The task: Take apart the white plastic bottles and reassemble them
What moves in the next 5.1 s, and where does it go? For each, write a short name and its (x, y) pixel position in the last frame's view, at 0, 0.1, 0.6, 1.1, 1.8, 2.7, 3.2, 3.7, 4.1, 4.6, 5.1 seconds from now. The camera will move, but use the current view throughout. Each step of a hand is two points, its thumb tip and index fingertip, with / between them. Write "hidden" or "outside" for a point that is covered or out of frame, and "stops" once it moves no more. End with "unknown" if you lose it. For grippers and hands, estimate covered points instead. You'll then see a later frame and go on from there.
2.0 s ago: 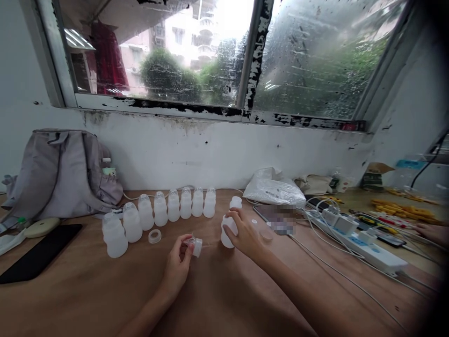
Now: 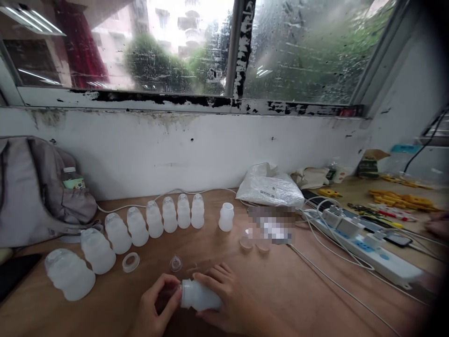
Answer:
white plastic bottle body: (205, 296) (208, 294) (209, 290) (217, 311) (207, 298) (204, 299) (199, 309) (198, 291) (192, 283) (194, 285) (198, 291)
white screw collar with nipple: (185, 294) (188, 292) (190, 284) (192, 285) (187, 276) (192, 280) (195, 281) (201, 266) (211, 270) (213, 274) (220, 282)
clear dome cap: (246, 241) (246, 241) (246, 241) (246, 241) (246, 241) (246, 241) (246, 241) (243, 238) (225, 240) (221, 257) (224, 267)
left hand: (183, 291)/(182, 293) (182, 296)/(183, 291) (188, 292)/(185, 271) (187, 276)/(191, 272) (193, 279)/(193, 267) (201, 290)/(197, 262) (202, 294)/(197, 261) (211, 301)/(203, 271) (201, 285)/(195, 268) (203, 290)/(200, 272) (210, 297)/(205, 279)
right hand: (201, 319)/(193, 278) (202, 319)/(194, 276) (203, 308)/(198, 271) (204, 303)/(203, 280) (196, 301)/(200, 275) (197, 306)/(199, 275) (223, 272)/(212, 251) (246, 239)/(238, 229) (236, 236)/(229, 236) (227, 244)/(232, 259) (228, 248)/(225, 264)

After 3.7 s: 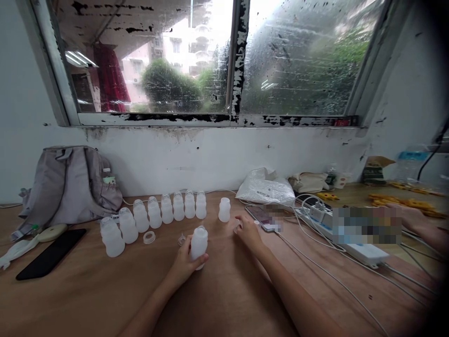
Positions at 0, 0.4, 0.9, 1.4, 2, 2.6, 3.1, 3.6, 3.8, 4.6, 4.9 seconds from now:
white plastic bottle body: (199, 249) (195, 245) (195, 246) (198, 250) (201, 258) (205, 225) (211, 211) stops
white screw collar with nipple: (201, 233) (208, 236) (209, 239) (214, 243) (214, 248) (213, 214) (211, 197) stops
clear dome cap: (238, 226) (221, 224) (217, 234) (219, 240) (219, 246) (218, 210) (212, 193) stops
white screw collar ring: (149, 238) (149, 238) (149, 238) (149, 238) (149, 238) (149, 238) (155, 238) (161, 238) (163, 238) (182, 238) (182, 240)
left hand: (207, 254)/(203, 239) (200, 245)/(197, 237) (202, 248)/(200, 239) (206, 251)/(203, 243) (207, 259)/(203, 248) (183, 236)/(179, 225) (158, 236)/(154, 229) (158, 241)/(157, 238) (164, 240)/(163, 239) (186, 243)/(182, 233) (186, 242)/(183, 232)
right hand: (239, 224)/(233, 217) (228, 217)/(224, 220) (220, 221)/(225, 234) (221, 224)/(220, 237) (220, 230)/(221, 243) (212, 210)/(214, 206) (206, 195)/(212, 192) (197, 207)/(199, 203) (183, 238)/(185, 232) (192, 239)/(188, 235) (195, 239)/(189, 234)

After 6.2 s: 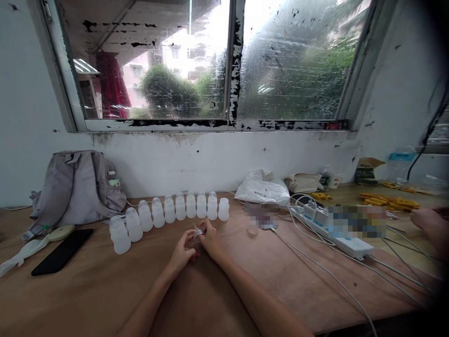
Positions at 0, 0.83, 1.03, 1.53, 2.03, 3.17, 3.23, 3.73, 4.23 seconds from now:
white plastic bottle body: (223, 210) (223, 210) (224, 210) (227, 210) (202, 235) (204, 235) (203, 235) (204, 236) (203, 241)
white screw collar ring: (198, 233) (185, 230) (181, 229) (179, 231) (188, 234) stops
clear silicone nipple: (195, 232) (180, 231) (177, 230) (175, 232) hidden hidden hidden hidden (182, 231)
left hand: (194, 253)/(196, 234) (183, 230)/(181, 228) (177, 228)/(177, 230) (177, 228)/(176, 227) (186, 230)/(185, 231) (184, 231)/(180, 226) (185, 233)/(181, 226) (186, 233)/(183, 227) (186, 230)/(191, 230)
right hand: (202, 235)/(199, 228) (208, 224)/(211, 218) (222, 216)/(232, 209) (222, 215)/(229, 209) (206, 243)/(204, 228) (208, 242)/(204, 228) (208, 242)/(204, 228) (206, 246)/(204, 229) (203, 244)/(202, 236)

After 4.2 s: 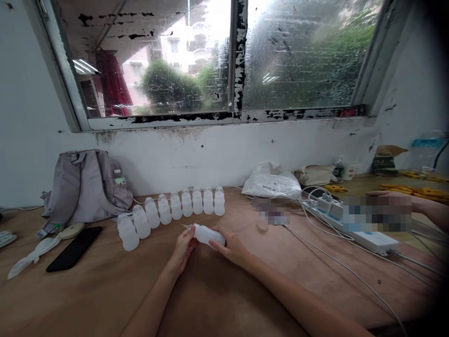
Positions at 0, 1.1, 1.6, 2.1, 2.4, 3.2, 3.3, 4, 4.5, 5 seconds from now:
white plastic bottle body: (212, 238) (199, 242) (198, 240) (200, 239) (202, 239) (212, 249) stops
white screw collar ring: (197, 231) (194, 223) (202, 222) (211, 231) (216, 230) (227, 247) stops
clear silicone nipple: (189, 227) (192, 215) (204, 216) (216, 228) (221, 227) (234, 245) stops
clear dome cap: (262, 225) (262, 225) (245, 222) (230, 220) (222, 227) (235, 245) stops
left hand: (194, 227)/(198, 226) (203, 233)/(203, 229) (201, 230)/(198, 226) (205, 238)/(202, 231) (205, 238)/(202, 230) (215, 248)/(215, 240) stops
right hand: (212, 240)/(210, 232) (224, 222)/(222, 227) (254, 216)/(248, 213) (233, 218)/(233, 215) (226, 225)/(225, 222) (226, 219)/(224, 234) (225, 219)/(222, 237) (230, 216)/(221, 237) (230, 218)/(223, 239) (228, 220)/(223, 241)

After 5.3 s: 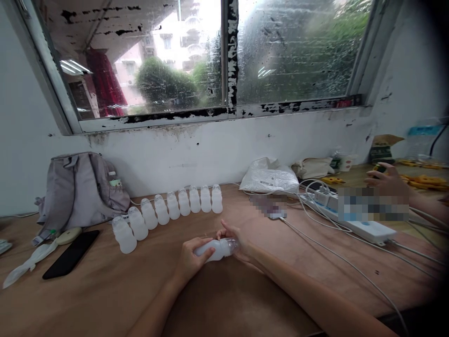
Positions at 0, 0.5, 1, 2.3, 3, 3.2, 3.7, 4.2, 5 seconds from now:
white plastic bottle body: (211, 250) (212, 249) (212, 243) (230, 213) (229, 204) stops
white screw collar ring: (226, 247) (227, 245) (224, 235) (230, 200) (229, 192) stops
clear silicone nipple: (232, 246) (232, 243) (228, 232) (229, 196) (229, 188) stops
clear dome cap: (233, 246) (233, 243) (228, 232) (229, 196) (229, 188) stops
left hand: (214, 247)/(215, 240) (215, 248)/(216, 240) (207, 240)/(211, 236) (213, 247)/(206, 238) (207, 244)/(205, 235) (202, 239)/(197, 230) (200, 242)/(194, 232) (197, 250)/(192, 238) (138, 238)/(121, 237)
right hand: (225, 219)/(221, 238) (225, 217)/(222, 237) (227, 214)/(223, 227) (226, 221)/(228, 214) (226, 214)/(232, 205) (227, 216)/(235, 205) (228, 237)/(233, 224) (228, 241)/(230, 228) (229, 237)/(230, 230)

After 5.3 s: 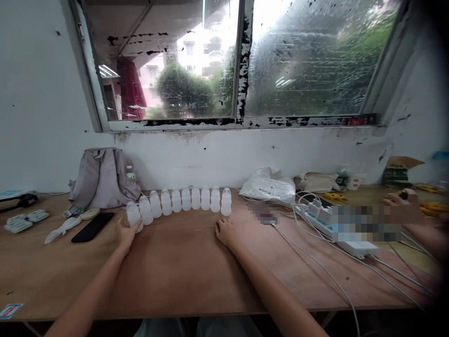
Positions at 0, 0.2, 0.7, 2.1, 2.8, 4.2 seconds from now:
white plastic bottle body: (134, 219) (133, 220) (198, 237) (190, 242) (190, 252) (186, 247)
white screw collar with nipple: (129, 208) (126, 208) (209, 229) (201, 231) (206, 235) (201, 232)
clear dome cap: (128, 204) (124, 204) (213, 226) (224, 221) stops
right hand: (216, 225)/(216, 225) (213, 222)/(212, 226) (212, 216)/(212, 227) (201, 224)/(200, 227) (200, 228)/(203, 235) (204, 220)/(209, 231)

